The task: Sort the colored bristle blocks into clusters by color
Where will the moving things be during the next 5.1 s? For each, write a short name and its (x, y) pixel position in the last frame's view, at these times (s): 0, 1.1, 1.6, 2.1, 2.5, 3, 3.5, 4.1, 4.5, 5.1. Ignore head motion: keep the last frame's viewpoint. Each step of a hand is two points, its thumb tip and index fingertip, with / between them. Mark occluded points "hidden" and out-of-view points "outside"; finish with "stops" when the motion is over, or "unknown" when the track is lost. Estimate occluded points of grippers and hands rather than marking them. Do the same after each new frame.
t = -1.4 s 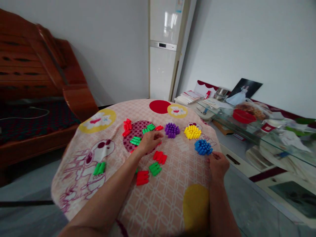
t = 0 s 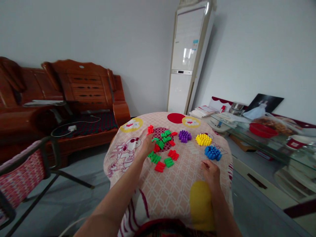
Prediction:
red bristle block: (173, 155) (173, 155) (173, 155) (173, 155) (170, 154) (164, 158) (193, 146) stops
red bristle block: (174, 134) (174, 134) (172, 137) (167, 142) (166, 136) (166, 136) (168, 139) (176, 144) (184, 143) (188, 144)
left hand: (153, 141)/(155, 134) (164, 133)/(165, 133) (172, 140)/(173, 138) (168, 144)/(168, 144) (167, 138)/(167, 137) (167, 138)/(168, 134) (169, 140)/(170, 137) (175, 146)/(178, 141) (184, 146)/(184, 144) (188, 148)/(187, 145)
right hand: (202, 163)/(200, 165) (201, 164)/(200, 166) (202, 164)/(200, 166) (176, 158)/(176, 156) (171, 155)/(171, 153) (167, 158)/(162, 154) (193, 148)/(192, 146) (189, 146)/(190, 144) (190, 146)/(191, 147) (191, 148)/(191, 146)

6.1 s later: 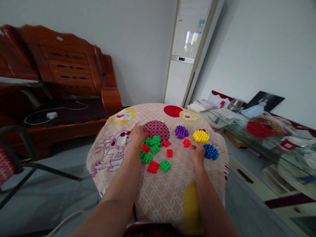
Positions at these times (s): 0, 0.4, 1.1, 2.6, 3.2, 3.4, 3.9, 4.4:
red bristle block: (158, 133) (166, 133) (182, 143) (183, 144) (183, 144) (183, 144) hidden hidden
red bristle block: (145, 148) (145, 148) (145, 148) (148, 142) (174, 141) (179, 137) (179, 141) (181, 142)
red bristle block: hidden (142, 133) (142, 133) (151, 137) stops
red bristle block: (137, 131) (137, 131) (137, 131) (155, 139) stops
left hand: (145, 133)/(145, 131) (163, 132)/(165, 130) (181, 141)/(184, 140) (146, 148)/(148, 144) (171, 138)/(171, 138) (177, 139)/(176, 138) (178, 144)/(179, 139) (180, 146)/(182, 140)

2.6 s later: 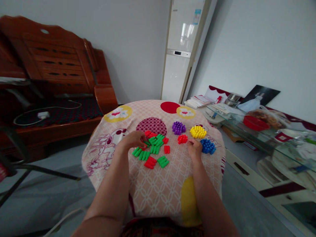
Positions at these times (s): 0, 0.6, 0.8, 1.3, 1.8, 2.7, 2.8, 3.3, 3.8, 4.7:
red bristle block: (145, 139) (171, 137) (177, 133) (177, 137) (178, 138) (179, 138) (179, 138) hidden hidden hidden
red bristle block: (148, 134) (147, 133) (147, 133) (147, 133) (147, 133) (149, 130) (151, 126) (176, 139) stops
small red bristle block: (165, 140) (165, 140) (165, 140) (165, 140) (165, 140) (165, 140) (165, 140) hidden hidden (172, 138)
left hand: (143, 145)/(145, 141) (168, 134)/(168, 134) (174, 135)/(174, 134) (175, 140)/(177, 135) (177, 142)/(179, 136) (150, 131)/(150, 130) (155, 129)/(154, 128) (173, 141)/(175, 140) (170, 137)/(173, 134) (171, 137)/(171, 137)

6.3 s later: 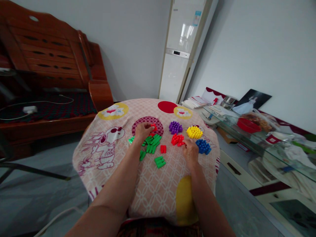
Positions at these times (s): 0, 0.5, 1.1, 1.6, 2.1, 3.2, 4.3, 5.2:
small red bristle block: (154, 128) (167, 134) (178, 138) (178, 138) (178, 138) hidden hidden hidden
small red bristle block: (163, 149) (163, 149) (163, 149) (163, 149) (163, 149) (187, 141) (192, 145) (192, 145)
red bristle block: (152, 134) (152, 134) (152, 134) (152, 134) (152, 134) (152, 134) (180, 139) (175, 137)
left hand: (154, 128)/(153, 128) (166, 134)/(166, 134) (176, 141)/(179, 137) (165, 141)/(167, 141) (163, 147)/(166, 148) (165, 133)/(167, 133) (177, 141)/(182, 138) (186, 146)/(186, 148)
right hand: (185, 145)/(181, 144) (188, 142)/(184, 140) (184, 142)/(182, 140) (188, 138)/(186, 139) (189, 141)/(186, 143) (184, 144)/(185, 141) (190, 144)/(191, 143) (190, 142)/(191, 144)

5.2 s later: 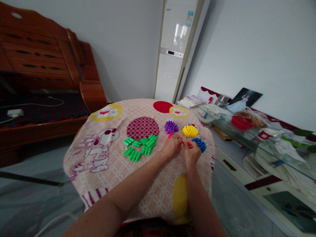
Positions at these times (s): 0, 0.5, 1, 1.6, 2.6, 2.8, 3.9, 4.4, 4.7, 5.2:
small red bristle block: (188, 144) (175, 144) (172, 144) stops
small green bristle block: (128, 141) (128, 141) (128, 141) (128, 141) (128, 141) (128, 141) (128, 141) (128, 141) (135, 143) (136, 140)
left hand: (182, 145)/(182, 147) (165, 136)/(168, 134) (159, 134)/(162, 132) (150, 128)/(152, 126) (139, 139)/(143, 135) (152, 146)/(153, 140) (123, 141)/(126, 138) (125, 142)/(129, 134) (132, 145)/(135, 140) (133, 140)/(134, 137)
right hand: (186, 141)/(187, 143) (178, 142)/(177, 144) (171, 144)/(172, 143) (174, 146)/(172, 148) (163, 159)/(160, 161) (164, 159)/(160, 161) (164, 160)/(160, 162) (153, 169)/(152, 161) (156, 167)/(153, 161) (156, 165)/(155, 159)

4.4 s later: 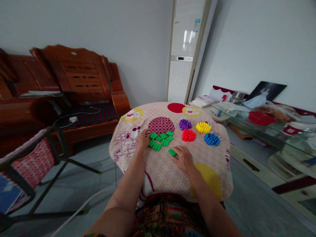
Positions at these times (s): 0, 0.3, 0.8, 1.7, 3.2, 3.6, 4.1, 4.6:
green bristle block: (172, 152) (173, 152) (174, 151) (176, 153) hidden (178, 149) (189, 145) (193, 145)
small green bristle block: (154, 136) (156, 136) (157, 134) (185, 144) (197, 146) stops
left hand: (147, 136)/(150, 130) (153, 138)/(155, 135) (153, 134)/(154, 133) (179, 146)/(182, 146) (179, 149)/(180, 146) (179, 154)/(176, 151) (190, 149)/(188, 148) (195, 149)/(194, 146)
right hand: (172, 157)/(170, 151) (174, 156)/(171, 151) (174, 154)/(173, 149) (186, 145)/(185, 148) (197, 150)/(197, 151) (197, 150)/(197, 151) (198, 151)/(197, 150) (199, 152)/(196, 151)

